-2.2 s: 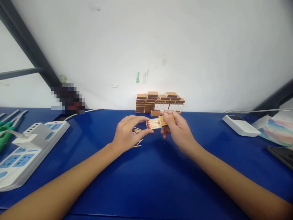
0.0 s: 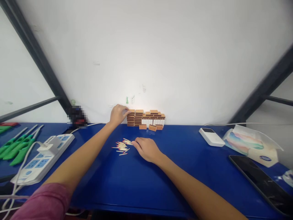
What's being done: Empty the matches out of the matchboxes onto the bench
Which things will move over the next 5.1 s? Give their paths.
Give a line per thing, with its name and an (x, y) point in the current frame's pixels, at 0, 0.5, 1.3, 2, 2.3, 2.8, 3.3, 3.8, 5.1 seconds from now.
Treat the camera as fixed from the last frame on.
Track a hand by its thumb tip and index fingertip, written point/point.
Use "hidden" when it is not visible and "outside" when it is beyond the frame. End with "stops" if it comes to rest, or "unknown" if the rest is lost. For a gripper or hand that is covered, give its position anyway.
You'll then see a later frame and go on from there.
left hand: (131, 111)/(129, 111) (121, 130)/(119, 131) (137, 149)/(131, 144) (137, 152)/(129, 146) (137, 149)/(131, 146) (136, 146)/(131, 146) (125, 132)/(119, 136) (125, 134)/(117, 138) (125, 134)/(118, 138)
right hand: (134, 142)/(138, 146) (137, 139)/(142, 145) (139, 136)/(145, 144) (138, 138)/(144, 146) (138, 138)/(143, 145) (137, 140)/(142, 144) (138, 144)/(138, 141) stops

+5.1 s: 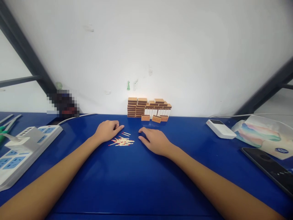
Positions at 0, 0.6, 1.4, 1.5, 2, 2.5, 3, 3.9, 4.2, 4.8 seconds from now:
orange matchbox sleeve: (132, 99) (132, 99) (132, 99) (132, 99) (132, 99) (132, 99) (132, 99) hidden hidden (111, 120)
small stack of matchboxes: (132, 105) (132, 105) (132, 105) (132, 105) (132, 105) (132, 105) (131, 104) (131, 108) (129, 109) (113, 125)
left hand: (123, 126)/(114, 131) (123, 127)/(114, 132) (122, 126)/(114, 132) (122, 126)/(114, 131) (122, 127)/(114, 132) (122, 124)/(119, 124) (134, 110)/(131, 100) (130, 114)/(131, 107) (128, 118)/(127, 109) (111, 131)/(112, 124)

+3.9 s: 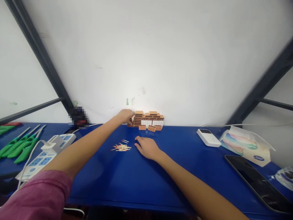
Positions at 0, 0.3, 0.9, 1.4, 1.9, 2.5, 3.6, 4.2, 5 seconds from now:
orange matchbox sleeve: hidden hidden (114, 129) (113, 125) (133, 137) (134, 137) (173, 130) (170, 132) (170, 132)
white matchbox tray: hidden hidden hidden hidden hidden (127, 139) (126, 135) (127, 138) (134, 138)
small stack of matchboxes: (131, 119) (129, 120) (115, 133) (112, 134) stops
bunch of red-tipped matches: hidden hidden hidden hidden hidden (125, 139) (124, 135) (125, 138) (130, 143)
left hand: (130, 124)/(132, 118) (128, 128)/(128, 120) (114, 139)/(116, 132) (115, 133)/(115, 127) (137, 143)/(136, 135) (137, 145)/(135, 135) (133, 137)/(132, 133) (135, 141)/(135, 134) (133, 138)/(134, 136)
right hand: (136, 143)/(136, 141) (136, 144)/(136, 141) (137, 144)/(136, 141) (137, 142)/(136, 141) (136, 135)/(141, 136) (142, 129)/(144, 136) (173, 128)/(179, 126) (129, 137)/(135, 143) (140, 139)/(139, 137)

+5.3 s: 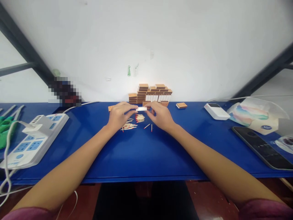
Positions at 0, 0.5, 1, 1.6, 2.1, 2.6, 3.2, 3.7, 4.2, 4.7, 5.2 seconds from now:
white matchbox tray: (142, 109) (170, 111) stops
orange matchbox sleeve: (112, 107) (112, 107) (114, 108) (117, 109) (135, 112) (138, 109) (139, 111) (137, 111) (141, 112) (147, 108) (184, 101)
left hand: (137, 110)/(139, 109) (138, 119)/(136, 120) (124, 104)/(125, 102) (120, 113)/(120, 104) (137, 114)/(135, 104) (140, 116)/(136, 107) (144, 116)/(139, 108) (146, 117)/(139, 110) (147, 118)/(142, 109) (144, 116)/(139, 108) (140, 111)/(137, 106)
right hand: (148, 111)/(145, 109) (172, 110)/(170, 109) (154, 126)/(152, 124) (142, 117)/(144, 119) (139, 111)/(142, 112) (153, 100)/(155, 103) (148, 104)/(148, 109) (147, 106)/(145, 110) (143, 108)/(144, 114) (148, 104)/(150, 109) (188, 98)/(191, 101)

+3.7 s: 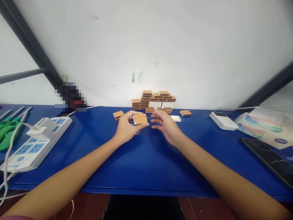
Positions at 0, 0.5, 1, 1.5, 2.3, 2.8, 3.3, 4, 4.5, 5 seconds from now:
orange matchbox sleeve: (140, 119) (145, 120) (151, 117) (189, 110) (186, 111) stops
white matchbox tray: hidden (136, 121) (141, 119) (139, 116) (143, 118) (143, 119) (144, 121) (168, 118) (166, 121) (166, 121)
bunch of red-tipped matches: hidden (136, 121) (141, 120) (139, 116) (143, 118) (142, 120) (144, 124) stops
single red-tipped match: hidden hidden hidden hidden hidden hidden hidden (158, 176) (163, 182) (163, 178)
left hand: (149, 125)/(142, 117) (150, 126)/(145, 117) (147, 123)/(142, 115) (144, 119)/(140, 113) (146, 122)/(143, 115) (143, 130)/(143, 110) (141, 128)/(143, 110) (142, 127)/(144, 113) (143, 127)/(144, 116) (143, 128)/(142, 123)
right hand: (150, 113)/(148, 118) (147, 116)/(147, 122) (152, 112)/(154, 117) (193, 107)/(196, 110) (144, 116)/(145, 120) (143, 118)/(147, 119) (148, 120)/(147, 118) (169, 116)/(172, 115) (153, 184)/(159, 177) (166, 179)/(159, 170)

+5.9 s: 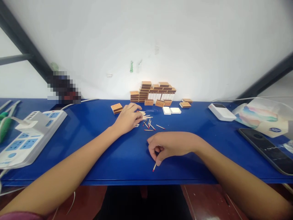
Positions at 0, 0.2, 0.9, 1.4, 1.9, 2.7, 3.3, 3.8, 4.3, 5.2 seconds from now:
single red-tipped match: (155, 166) (147, 151) hidden hidden hidden hidden hidden hidden hidden hidden
left hand: (142, 118)/(141, 119) (141, 117)/(140, 118) (141, 117)/(142, 118) (144, 123)/(144, 124) (146, 125)/(143, 123) (141, 120)/(137, 122) (140, 115)/(137, 122) (142, 119)/(140, 120) (144, 117)/(141, 117) (143, 121)/(142, 121)
right hand: (157, 167)/(158, 163) (149, 148)/(152, 147) (146, 121)/(146, 122) (153, 126)/(150, 126) (154, 126)/(154, 127) (143, 126)/(143, 125) (144, 121)/(145, 126) (153, 116)/(149, 118) (151, 124)/(152, 124) (150, 117)/(149, 118)

